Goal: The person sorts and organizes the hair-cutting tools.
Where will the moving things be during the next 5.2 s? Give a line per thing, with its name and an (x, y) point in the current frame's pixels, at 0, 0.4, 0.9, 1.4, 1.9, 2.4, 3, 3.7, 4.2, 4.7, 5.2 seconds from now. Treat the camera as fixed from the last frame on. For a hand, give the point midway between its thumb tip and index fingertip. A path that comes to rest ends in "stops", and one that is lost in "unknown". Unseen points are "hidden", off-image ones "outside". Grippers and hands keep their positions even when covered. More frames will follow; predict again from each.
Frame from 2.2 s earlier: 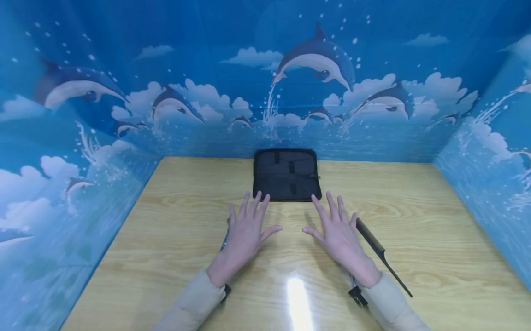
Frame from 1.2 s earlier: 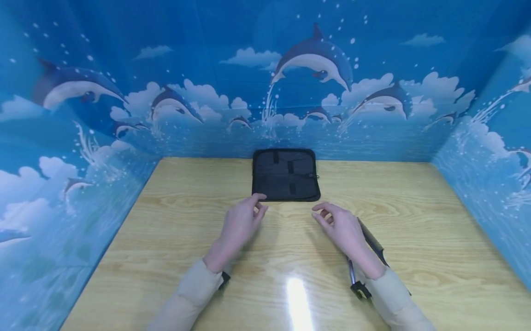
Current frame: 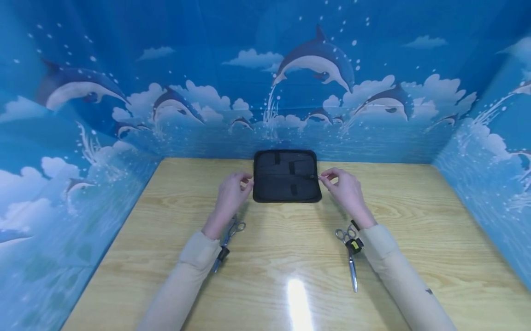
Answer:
black zippered tool case: (287, 176) (287, 176) (287, 176) (286, 175) (286, 176) (286, 177) (286, 180) (286, 182) (286, 184) stops
left hand: (251, 180) (251, 184) (255, 189) (255, 191) (254, 191) (254, 193) (254, 195) (252, 201) (252, 202) (251, 206) (251, 208)
right hand: (321, 176) (320, 175) (318, 176) (317, 178) (317, 180) (318, 182) (318, 185) (319, 187) (320, 189) stops

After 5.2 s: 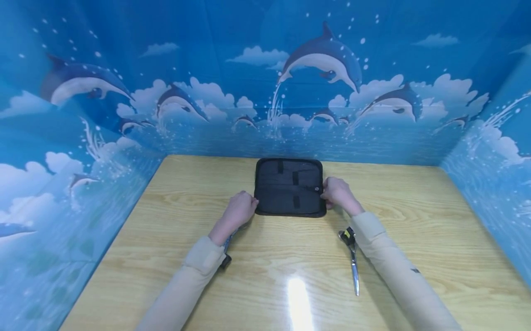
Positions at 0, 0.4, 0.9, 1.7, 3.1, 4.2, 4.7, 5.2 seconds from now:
black zippered tool case: (290, 187) (289, 189) (290, 190) (290, 190) (289, 193) (290, 196) (290, 198) (290, 202)
right hand: (323, 192) (324, 193) (324, 194) (325, 196) (324, 198) (324, 202) (325, 205) (325, 208)

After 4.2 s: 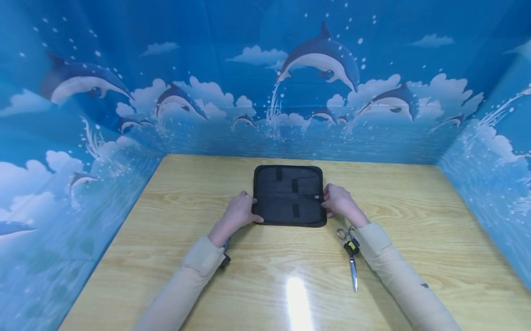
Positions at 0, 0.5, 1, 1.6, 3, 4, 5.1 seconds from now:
black zippered tool case: (289, 195) (289, 197) (289, 200) (289, 202) (289, 208) (290, 213) (290, 213)
left hand: (258, 210) (258, 213) (258, 215) (258, 217) (258, 224) (257, 229) (257, 230)
right hand: (323, 201) (323, 204) (324, 206) (324, 209) (325, 215) (326, 219) (353, 204)

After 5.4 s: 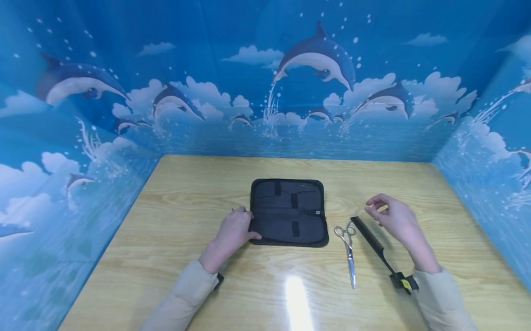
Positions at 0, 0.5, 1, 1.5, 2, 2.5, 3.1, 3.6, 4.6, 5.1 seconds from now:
black tail comb: (379, 252) (379, 252) (379, 252) (379, 251) (380, 250) (380, 249) (381, 248) (379, 241) (368, 232) (346, 225)
left hand: (256, 229) (256, 228) (255, 229) (255, 229) (255, 230) (255, 230) (255, 230) (255, 229) (254, 217) (266, 212)
right hand: (365, 207) (376, 212) (375, 230) (374, 238) (374, 239) (373, 237) (371, 237) (371, 231) (359, 219) (339, 214)

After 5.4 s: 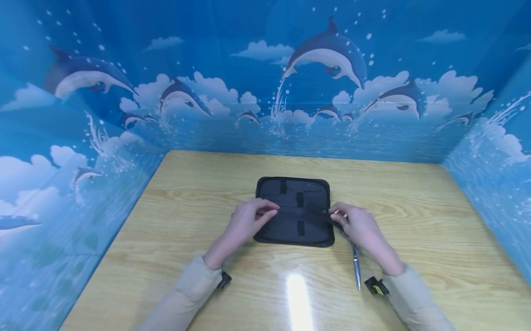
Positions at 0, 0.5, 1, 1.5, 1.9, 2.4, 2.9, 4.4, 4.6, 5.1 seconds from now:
black tail comb: (334, 222) (316, 228) (312, 231) (310, 229) (299, 220) (284, 211) (266, 215) (263, 221) stops
left hand: (277, 211) (284, 213) (285, 214) (282, 213) (271, 204) (249, 198) (230, 202) (233, 214) stops
right hand: (330, 215) (308, 220) (301, 222) (304, 217) (325, 205) (329, 212) (327, 218) unknown

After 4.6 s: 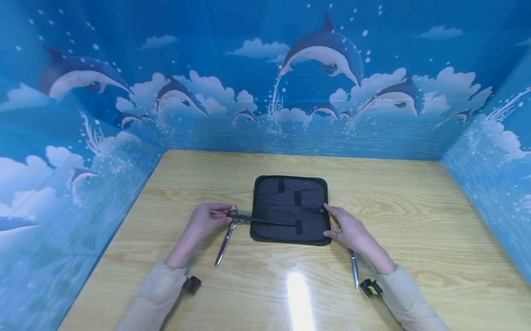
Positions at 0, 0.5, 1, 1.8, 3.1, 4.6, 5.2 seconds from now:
black tail comb: (258, 220) (260, 221) (264, 221) (272, 222) (283, 222) (289, 222) (291, 223)
left hand: (230, 213) (232, 215) (235, 215) (238, 217) (248, 217) (255, 217) (256, 222)

